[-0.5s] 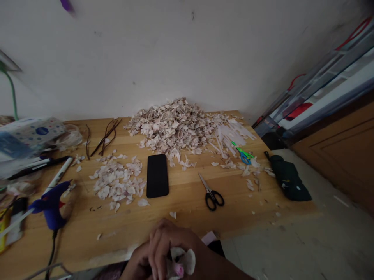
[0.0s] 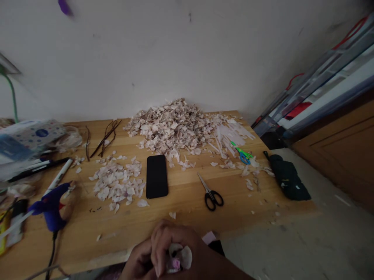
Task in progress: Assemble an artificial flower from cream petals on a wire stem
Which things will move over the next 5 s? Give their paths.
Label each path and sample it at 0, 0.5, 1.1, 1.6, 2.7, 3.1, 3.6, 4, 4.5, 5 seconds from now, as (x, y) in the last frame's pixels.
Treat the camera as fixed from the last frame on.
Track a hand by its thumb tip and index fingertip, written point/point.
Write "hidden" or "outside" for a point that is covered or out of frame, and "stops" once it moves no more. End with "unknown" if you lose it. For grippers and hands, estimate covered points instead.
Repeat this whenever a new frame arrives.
cream-petal artificial flower with pink center: (176, 262) (174, 258) (178, 255) (176, 249) (154, 227) (159, 219) (161, 216) stops
right hand: outside/(162, 273) outside/(162, 271) outside/(154, 265) (168, 278)/(163, 261) (161, 246)/(165, 209) (166, 229)/(159, 221) (168, 224)/(165, 226) stops

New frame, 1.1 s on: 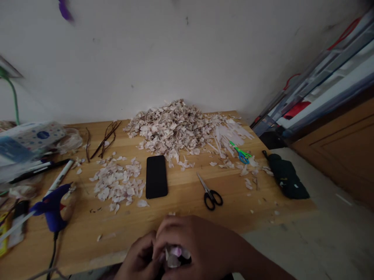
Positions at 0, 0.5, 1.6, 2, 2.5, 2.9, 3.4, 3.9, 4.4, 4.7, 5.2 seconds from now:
cream-petal artificial flower with pink center: (176, 254) (175, 248) (154, 227) (158, 218) (160, 216) (161, 216) (161, 216) (162, 217) (163, 220) (165, 221) (164, 224)
left hand: (165, 251)/(164, 261) (163, 248)/(162, 256) (150, 232)/(153, 237) (151, 228)/(152, 232) (155, 228)/(155, 235) (157, 227)/(158, 233) (156, 229)/(158, 236) (156, 228)/(157, 235) (157, 229)/(158, 239) (157, 231)/(158, 240) (157, 233)/(158, 242)
right hand: outside/(153, 263) (166, 276)/(162, 259) (160, 244)/(164, 208) (165, 227)/(158, 220) (167, 223)/(164, 225) (167, 225)/(163, 227) (168, 222)/(164, 224) (167, 223)/(162, 225) (168, 226)/(166, 223) (169, 226)/(167, 224) (170, 226)/(165, 227)

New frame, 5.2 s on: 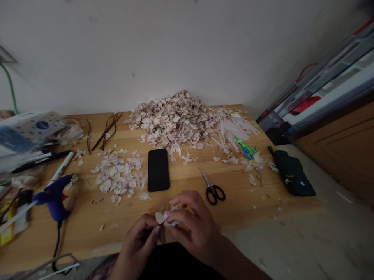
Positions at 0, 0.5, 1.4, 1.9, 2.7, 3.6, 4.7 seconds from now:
cream-petal artificial flower with pink center: (166, 217) (149, 232) (162, 220) (164, 220) (167, 232) (169, 236) (151, 205)
left hand: (159, 225)/(160, 234) (152, 228)/(153, 255) (156, 228)/(159, 231) (158, 229)/(162, 235) (163, 242)/(166, 245) (163, 248)/(166, 244) (147, 213)/(150, 217)
right hand: (173, 220)/(168, 220) (185, 227)/(177, 213) (164, 236)/(164, 229) (173, 231)/(166, 226) (179, 245)/(170, 245) (184, 247)/(176, 245) (163, 216)/(158, 217)

